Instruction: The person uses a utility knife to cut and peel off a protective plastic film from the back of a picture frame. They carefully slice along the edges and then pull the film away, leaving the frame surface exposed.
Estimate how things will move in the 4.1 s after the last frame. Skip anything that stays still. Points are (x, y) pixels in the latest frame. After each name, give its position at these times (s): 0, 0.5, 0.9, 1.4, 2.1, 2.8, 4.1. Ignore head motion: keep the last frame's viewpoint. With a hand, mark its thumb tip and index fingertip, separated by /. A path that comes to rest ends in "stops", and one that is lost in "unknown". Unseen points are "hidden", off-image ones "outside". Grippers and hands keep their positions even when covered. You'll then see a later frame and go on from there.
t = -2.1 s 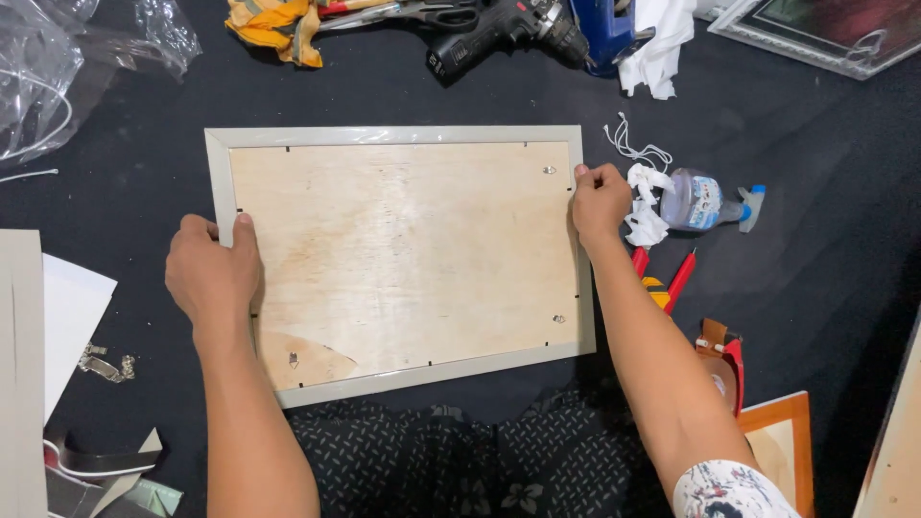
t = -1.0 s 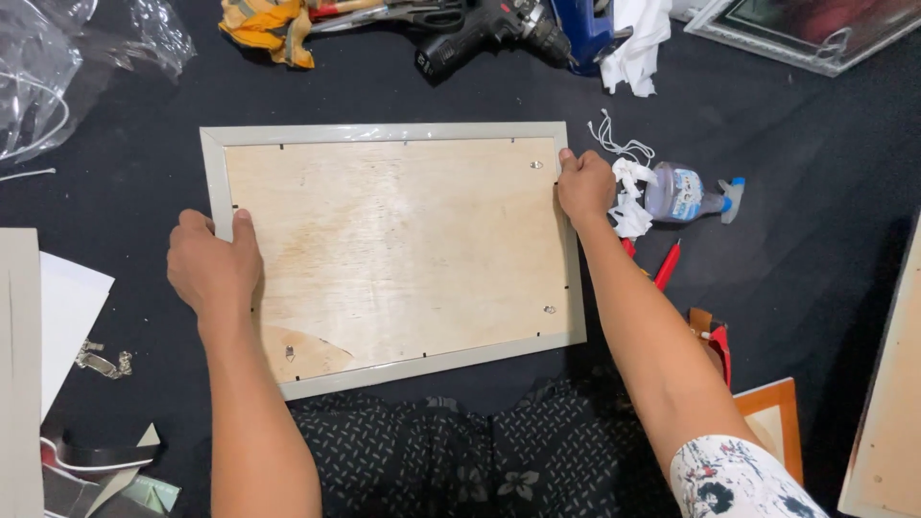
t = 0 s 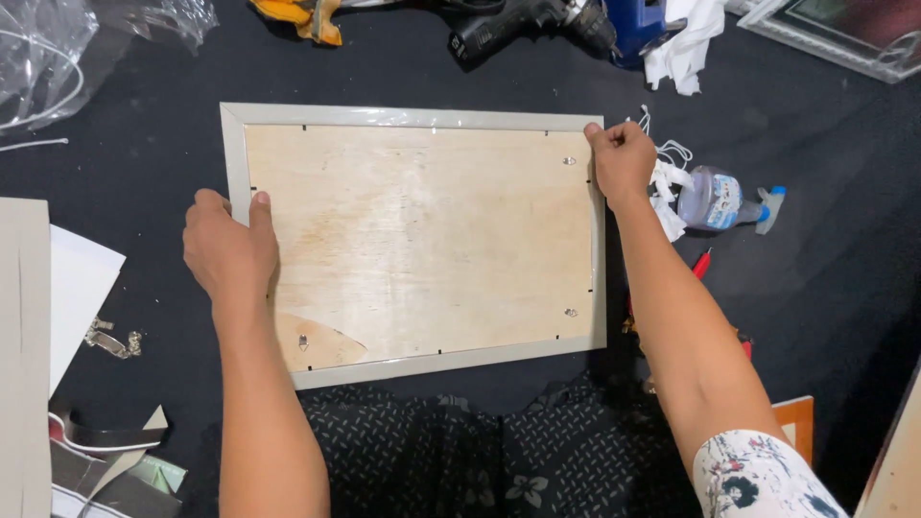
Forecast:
light gray picture frame with plywood back: (420, 240) (418, 240) (420, 237) (428, 232) (506, 352) outside outside
left hand: (254, 202)/(228, 214) (257, 196)/(230, 216) (256, 199)/(228, 211) (252, 185)/(235, 204) (162, 384)/(121, 310) outside outside
right hand: (594, 129)/(603, 144) (596, 162)/(616, 185) (594, 170)/(602, 177) (610, 166)/(610, 178) (787, 279)/(773, 291) outside/(872, 435) outside

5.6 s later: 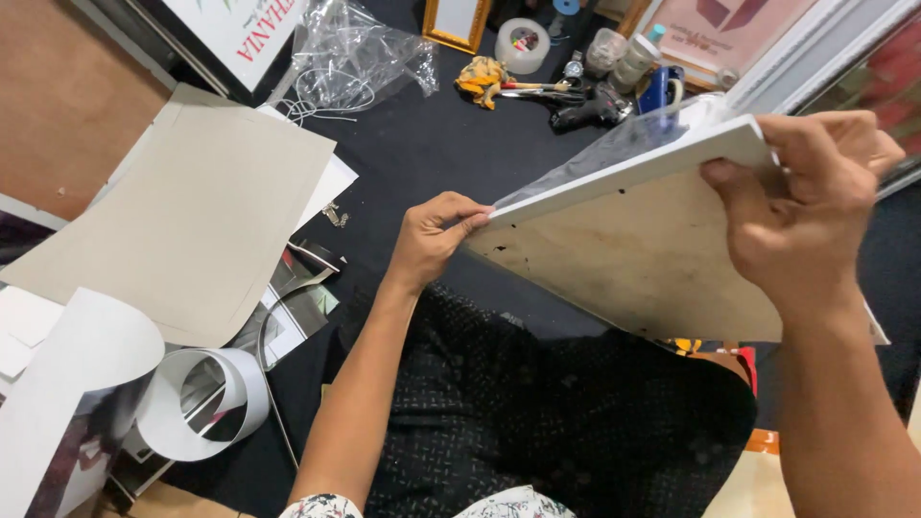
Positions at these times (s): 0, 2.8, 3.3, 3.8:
light gray picture frame with plywood back: (662, 242) (748, 214) (616, 121) (527, 94)
clear protective plastic film: (619, 144) hidden hidden (813, 260)
left hand: (485, 217)/(491, 210) (560, 247)/(544, 272) (439, 193)/(462, 149) (390, 188)/(398, 146)
right hand: (715, 160)/(741, 132) outside outside outside

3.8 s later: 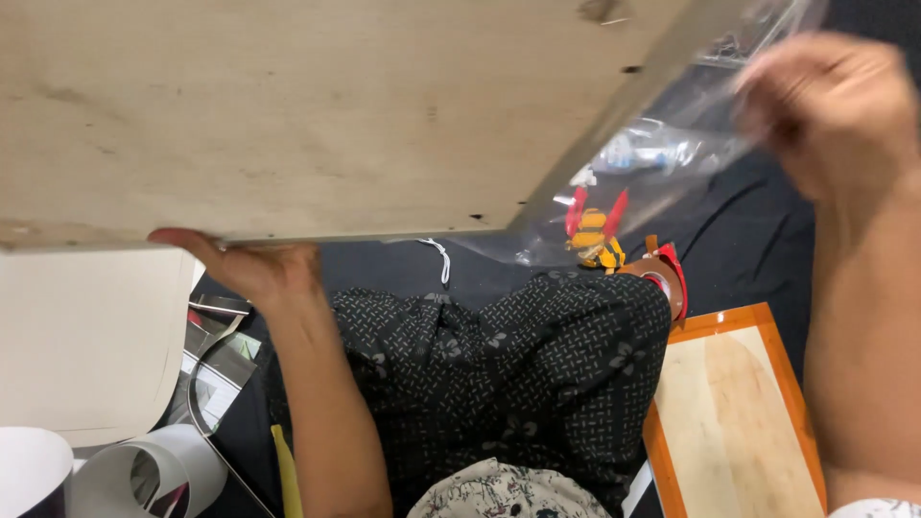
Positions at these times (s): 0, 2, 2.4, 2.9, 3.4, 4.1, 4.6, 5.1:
light gray picture frame with plywood back: (302, 86) (264, 119) (309, 109) (335, 137) (343, 145) (350, 159) stops
clear protective plastic film: (669, 151) (743, 237) stops
left hand: (156, 240)/(203, 182) (212, 243)/(232, 212) (261, 204)/(276, 217) (287, 190)/(295, 222) (298, 194)/(299, 227) (304, 206)/(314, 227) (305, 188)/(319, 216) (305, 190)/(321, 218)
right hand: (766, 68)/(756, 84) (578, 200)/(573, 174) (475, 204)/(469, 165) (468, 210)/(462, 177) (471, 220)/(467, 190) (478, 212)/(478, 188) (479, 209)/(474, 207) (518, 204)/(517, 187)

